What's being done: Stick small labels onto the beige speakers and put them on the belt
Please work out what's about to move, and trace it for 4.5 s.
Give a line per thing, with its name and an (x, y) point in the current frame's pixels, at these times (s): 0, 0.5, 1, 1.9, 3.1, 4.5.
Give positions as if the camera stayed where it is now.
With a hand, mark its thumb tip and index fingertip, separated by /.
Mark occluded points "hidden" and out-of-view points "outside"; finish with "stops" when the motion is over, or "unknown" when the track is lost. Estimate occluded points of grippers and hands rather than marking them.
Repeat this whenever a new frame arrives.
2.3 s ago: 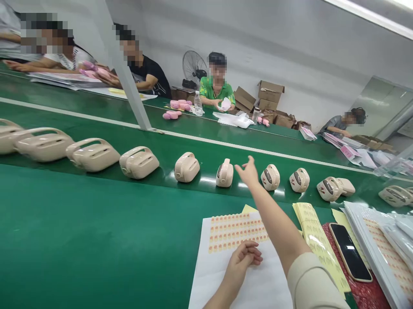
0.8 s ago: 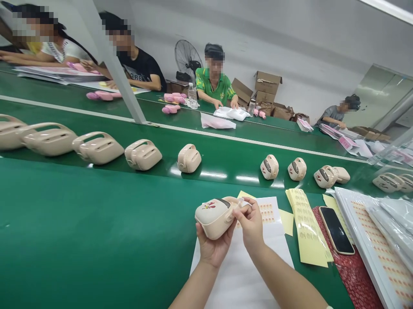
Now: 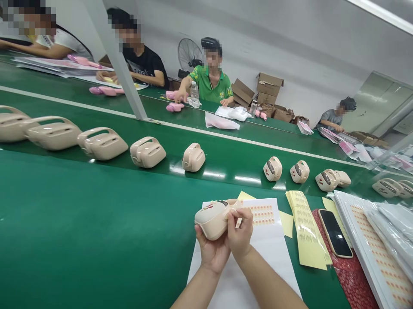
beige speaker with handle: (215, 219) (216, 220) (211, 220) (242, 234) (240, 233) (232, 234)
left hand: (198, 226)/(214, 204) (197, 226)/(216, 208) (194, 225)/(212, 203) (247, 252)/(240, 215) (246, 253)/(238, 215) (230, 227)/(234, 216)
right hand: (232, 215)/(236, 213) (235, 206)/(240, 195) (239, 203)/(240, 189) (246, 223)/(248, 206) (252, 228)/(256, 195) (321, 236)/(319, 239)

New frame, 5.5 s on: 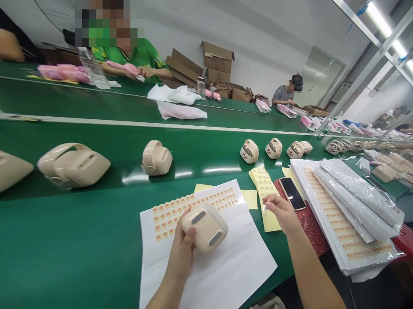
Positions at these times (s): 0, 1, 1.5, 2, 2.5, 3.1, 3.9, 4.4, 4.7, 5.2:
beige speaker with handle: (205, 227) (214, 227) (209, 228) (216, 227) (216, 226) (214, 226) (215, 231) (208, 229) (208, 217) (225, 153)
left hand: (193, 221)/(192, 209) (202, 222)/(198, 208) (189, 221)/(203, 207) (203, 221)/(199, 207) (206, 221)/(201, 206) (201, 220)/(200, 206) (194, 223)/(199, 209) (185, 237)/(200, 211) (163, 226)/(192, 207) (215, 223)/(221, 225)
right hand: (266, 203)/(267, 208) (215, 219)/(215, 221) (232, 209)/(232, 197) (226, 228)/(204, 227) (218, 228)/(200, 224) (223, 238)/(198, 228) (211, 216)/(218, 187) (217, 212)/(222, 197) (218, 194)/(221, 184) (224, 147)/(234, 137)

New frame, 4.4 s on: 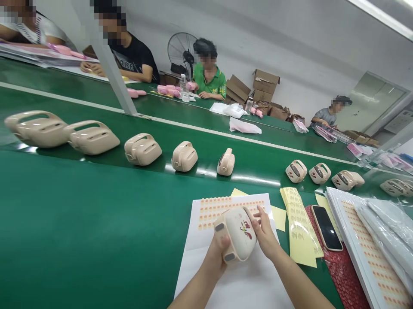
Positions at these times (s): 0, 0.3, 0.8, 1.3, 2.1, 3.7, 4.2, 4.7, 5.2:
beige speaker with handle: (236, 234) (238, 223) (258, 164) (283, 170) stops
beige speaker with handle: (226, 163) (226, 163) (226, 163) (229, 163) (240, 222) (216, 221) (220, 223) (225, 225) (229, 227)
yellow label sheet: (299, 226) (299, 226) (299, 226) (299, 226) (304, 224) (281, 213) (274, 214) (272, 216) (274, 209)
left hand: (227, 235)/(236, 215) (209, 218)/(229, 209) (246, 231)/(248, 235) (241, 227)/(245, 230) (211, 219)/(217, 208) (188, 216)/(197, 206) unknown
right hand: (250, 220)/(253, 208) (254, 204)/(257, 196) (262, 162)/(272, 154) (226, 161)/(236, 150) (290, 249)/(302, 231) (290, 240)/(275, 218) (285, 245)/(267, 222) (250, 205)/(255, 189) (269, 203)/(271, 194)

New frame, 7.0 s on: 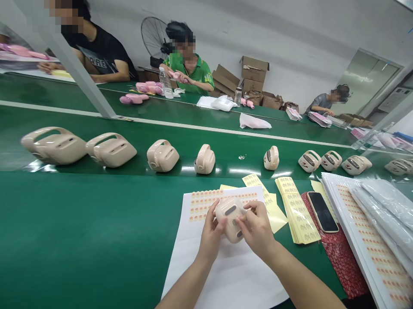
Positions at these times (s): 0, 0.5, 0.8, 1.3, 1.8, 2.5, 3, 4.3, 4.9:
beige speaker with handle: (231, 220) (196, 211) (187, 208) (191, 209) (193, 210) (192, 209) (221, 214) (230, 223) (255, 161)
left hand: (226, 214)/(220, 201) (171, 212)/(190, 195) (169, 211)/(189, 192) (179, 208)/(197, 196) (184, 208)/(199, 195) (182, 208)/(192, 196) (232, 227)/(209, 195) (234, 241)/(225, 205) (235, 218)/(234, 208)
right hand: (238, 219)/(242, 228) (220, 196)/(216, 182) (226, 191)/(223, 183) (209, 211)/(214, 183) (213, 210)/(210, 182) (219, 195)/(218, 181) (231, 188)/(236, 175) (230, 206)/(237, 181) (257, 157)/(265, 152)

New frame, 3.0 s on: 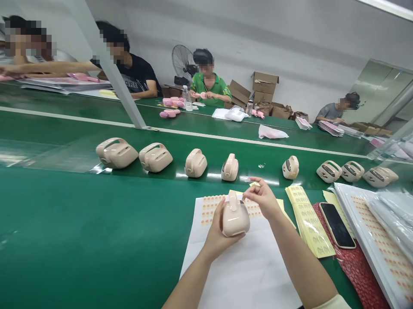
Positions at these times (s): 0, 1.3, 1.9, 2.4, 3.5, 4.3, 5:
beige speaker with handle: (235, 217) (244, 226) (265, 167) (278, 165) stops
beige speaker with handle: (230, 168) (230, 168) (230, 168) (230, 168) (229, 212) (236, 216) (231, 216)
left hand: (243, 233)/(222, 199) (244, 247)/(236, 211) (246, 224)/(244, 215) (247, 226)/(247, 221) (198, 211)/(210, 200) (225, 216)/(221, 202) (224, 216)/(219, 205)
right hand: (244, 194)/(248, 181) (242, 212)/(248, 187) (268, 165)/(275, 160) (247, 161)/(257, 151) (280, 205)/(281, 208) (247, 209)/(250, 217) (239, 215)/(240, 221)

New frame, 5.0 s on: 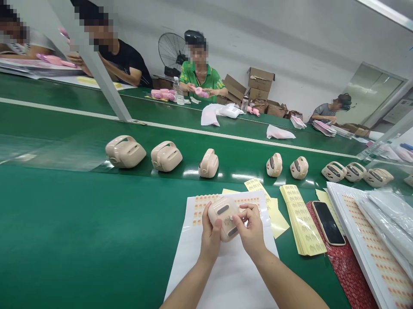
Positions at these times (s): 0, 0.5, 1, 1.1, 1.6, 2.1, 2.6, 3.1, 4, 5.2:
beige speaker with handle: (225, 219) (179, 214) (191, 209) (195, 209) (197, 210) (197, 210) (175, 213) (220, 214) (231, 221) (263, 162)
left hand: (217, 216)/(212, 204) (150, 215)/(183, 192) (169, 216)/(185, 195) (173, 216)/(187, 196) (179, 215)/(195, 195) (180, 215)/(192, 196) (152, 228)/(179, 197) (224, 233)/(208, 199) (234, 241)/(227, 206) (237, 225)/(237, 220)
right hand: (233, 216)/(234, 222) (224, 193)/(220, 183) (220, 192)/(226, 186) (212, 200)/(221, 192) (210, 204)/(219, 199) (205, 212)/(229, 189) (217, 194)/(220, 178) (235, 181)/(240, 172) (234, 216)/(233, 200) (261, 159)/(270, 149)

